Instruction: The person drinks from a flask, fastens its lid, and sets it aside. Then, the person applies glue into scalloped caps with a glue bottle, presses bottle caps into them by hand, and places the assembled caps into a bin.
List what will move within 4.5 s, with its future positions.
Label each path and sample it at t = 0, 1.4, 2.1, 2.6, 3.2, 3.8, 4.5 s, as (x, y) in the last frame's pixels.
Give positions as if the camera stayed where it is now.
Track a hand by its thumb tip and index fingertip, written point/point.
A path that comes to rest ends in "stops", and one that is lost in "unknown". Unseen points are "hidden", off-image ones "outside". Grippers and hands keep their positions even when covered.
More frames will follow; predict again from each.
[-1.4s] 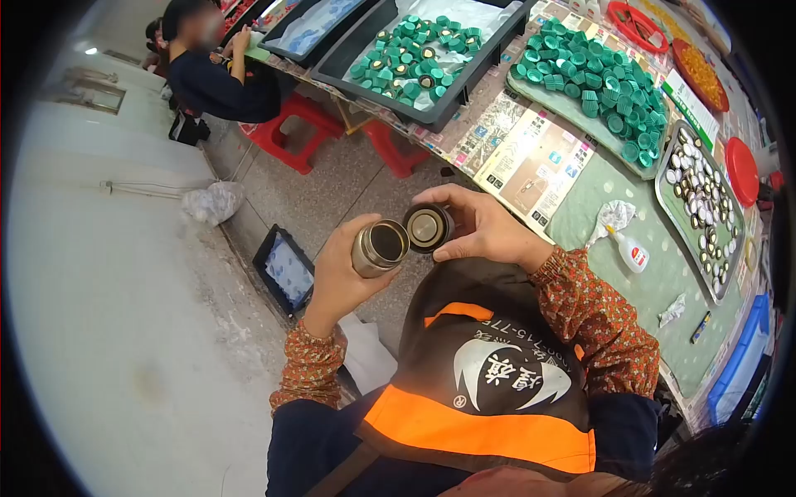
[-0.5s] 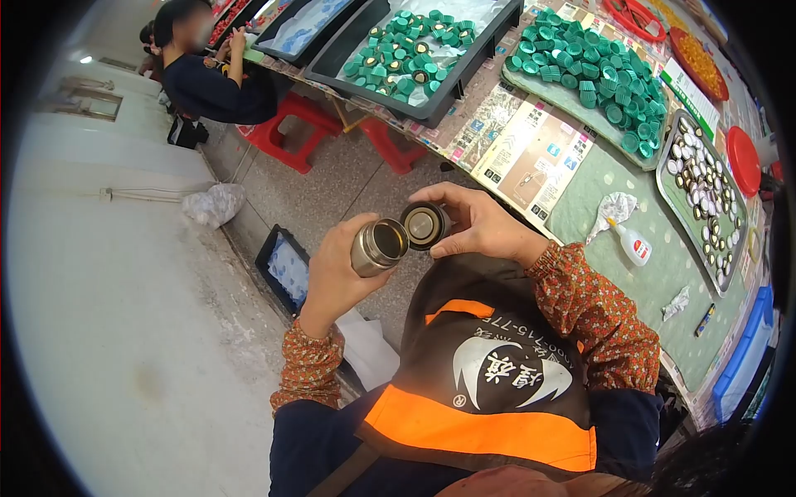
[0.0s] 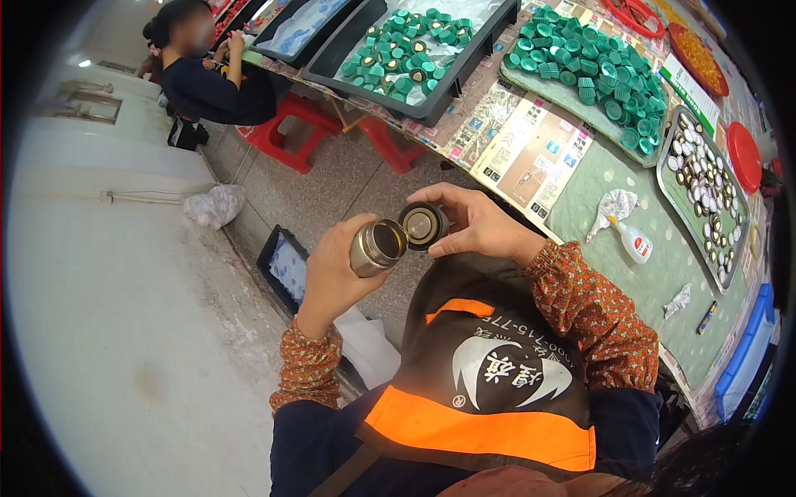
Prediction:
stainless steel flask body: (373, 248) (341, 243) stops
steel flask lid with black rim: (422, 225) (409, 233) (393, 425) (404, 446) (392, 489) outside outside
left hand: (388, 269)/(372, 218) (375, 260)/(338, 212) stops
right hand: (435, 256)/(412, 203) (430, 271)/(393, 201) (463, 464)/(311, 369) (471, 492)/(332, 387) outside/(329, 443) outside outside

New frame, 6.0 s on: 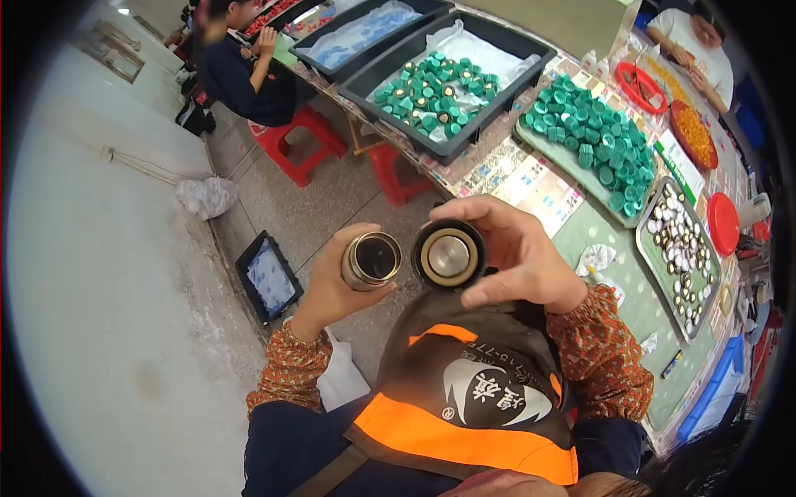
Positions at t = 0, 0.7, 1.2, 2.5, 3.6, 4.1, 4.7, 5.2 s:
stainless steel flask body: (369, 262) (386, 262) (391, 261) (357, 251) (357, 260) stops
steel flask lid with black rim: (449, 253) (436, 252) (436, 253) (480, 361) (485, 409) (487, 429) (509, 414) (516, 447)
left hand: (392, 286)/(373, 230) (396, 284)/(393, 234) (397, 283)/(396, 234) (386, 274)/(359, 221) (386, 282)/(358, 229) unknown
right hand: (467, 310)/(439, 212) (441, 281)/(432, 226) (442, 282)/(432, 231) (518, 405)/(448, 313) (536, 435)/(458, 363) (544, 477)/(456, 396) (548, 457)/(472, 370) (556, 459)/(489, 402)

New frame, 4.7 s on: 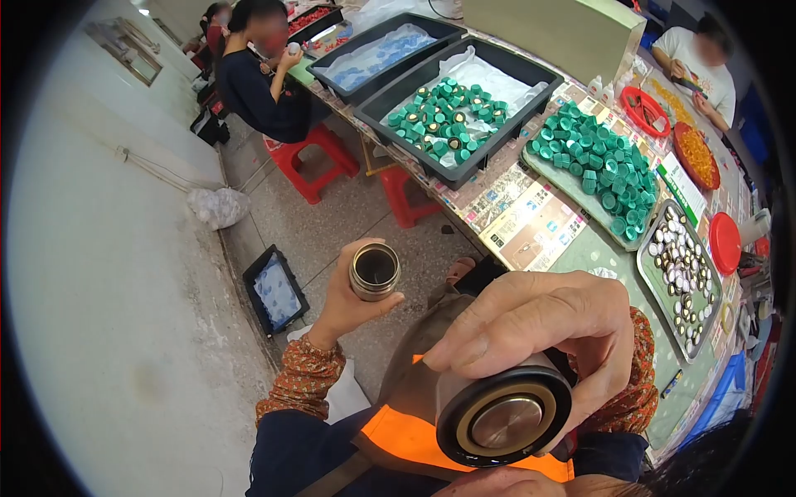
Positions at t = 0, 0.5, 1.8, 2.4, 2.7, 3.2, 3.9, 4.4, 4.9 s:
stainless steel flask body: (373, 273) (372, 277) (375, 275) (373, 277) (379, 279) (393, 291) (408, 291) stops
steel flask lid with black rim: (504, 409) (511, 441) (534, 474) hidden hidden (470, 279) (455, 280) (453, 283) (449, 284)
left hand: (400, 297)/(376, 244) (399, 299)/(374, 245) (401, 299)/(377, 245) (403, 303)/(378, 247) (406, 304)/(381, 245) (410, 315)/(402, 261) (413, 311)/(417, 262) stops
right hand: (540, 453)/(472, 366) (548, 456)/(487, 395) outside/(502, 443) unknown

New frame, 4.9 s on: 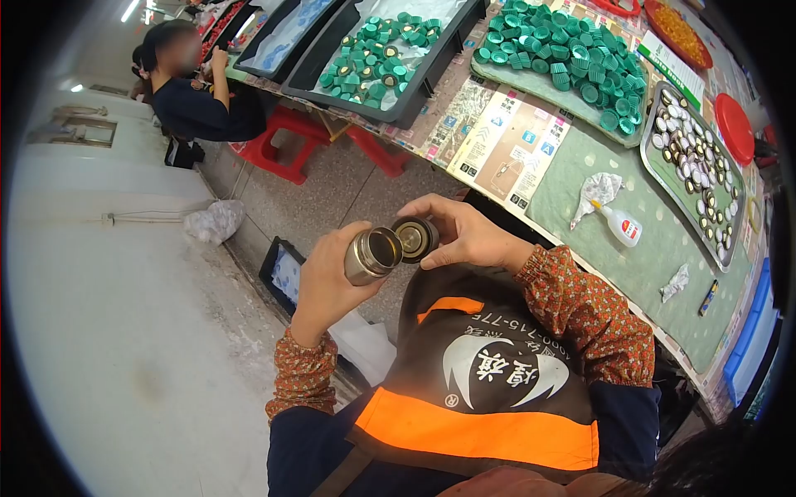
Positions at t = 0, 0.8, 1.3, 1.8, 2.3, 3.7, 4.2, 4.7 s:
stainless steel flask body: (369, 257) (328, 249) (327, 256) (324, 260) stops
steel flask lid with black rim: (414, 239) (396, 263) (384, 421) (367, 466) outside outside hidden hidden
left hand: (382, 277)/(366, 227) (363, 267)/(324, 220) (363, 272)/(318, 225) (360, 275)/(315, 230) stops
right hand: (425, 267)/(402, 217) (425, 302)/(376, 232) (451, 463)/(323, 372) outside/(310, 416) outside unknown

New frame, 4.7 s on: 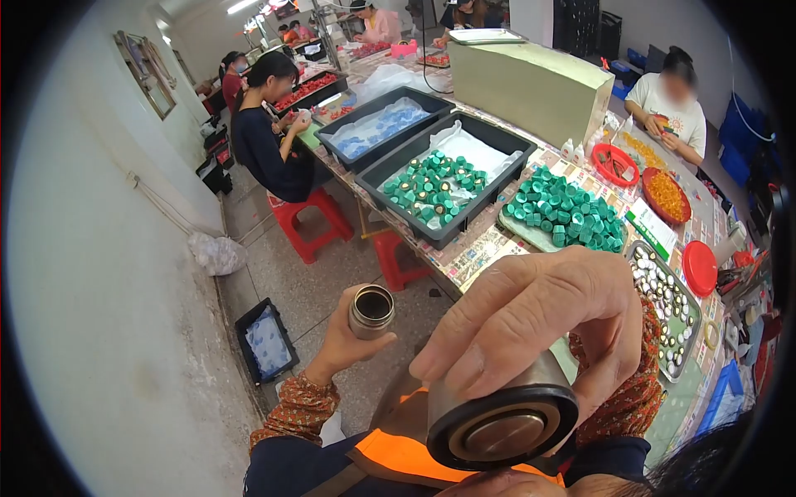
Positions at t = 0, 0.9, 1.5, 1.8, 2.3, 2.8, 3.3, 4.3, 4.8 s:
stainless steel flask body: (369, 313) (390, 350) (405, 360) (409, 354) (407, 349) (404, 341) (408, 328) (435, 298) (453, 286)
steel flask lid with black rim: (501, 411) (505, 490) (445, 341) (435, 343) (418, 332) (420, 329) (425, 310) (458, 288) (506, 283)
left hand: (393, 338)/(373, 290) (415, 378)/(405, 315) (437, 393)/(438, 331) (439, 385)/(440, 319) (432, 377)/(435, 320) (433, 368)/(429, 313) (432, 352)/(421, 296) (467, 326)/(442, 273) (487, 316)/(477, 282)
right hand: (576, 430)/(492, 396) (608, 494)/(479, 468) (476, 385)/(423, 310) (457, 364)/(406, 321) (448, 345)/(403, 325) (426, 347)/(405, 310) (427, 332)/(430, 289) (442, 314)/(472, 279) (499, 314)/(516, 294)

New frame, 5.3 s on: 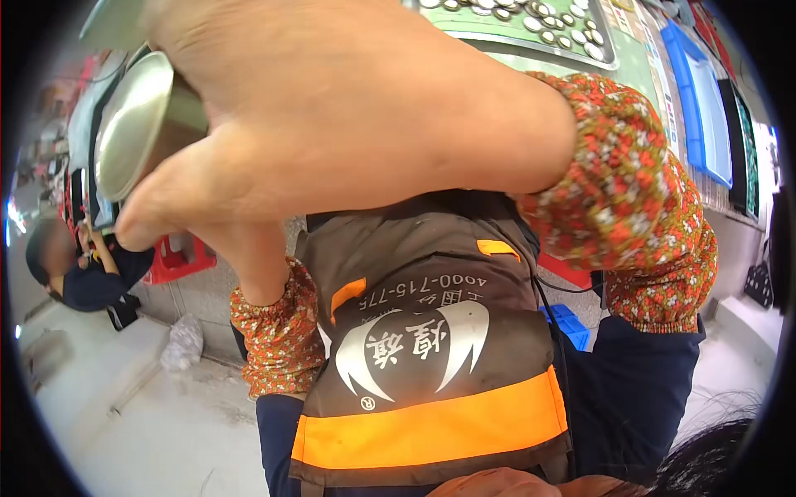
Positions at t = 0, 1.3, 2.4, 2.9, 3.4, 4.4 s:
left hand: (254, 147)/(199, 151) (679, 76)/(688, 76) outside outside/(625, 31) (728, 257)/(656, 299) (526, 440)/(547, 426)

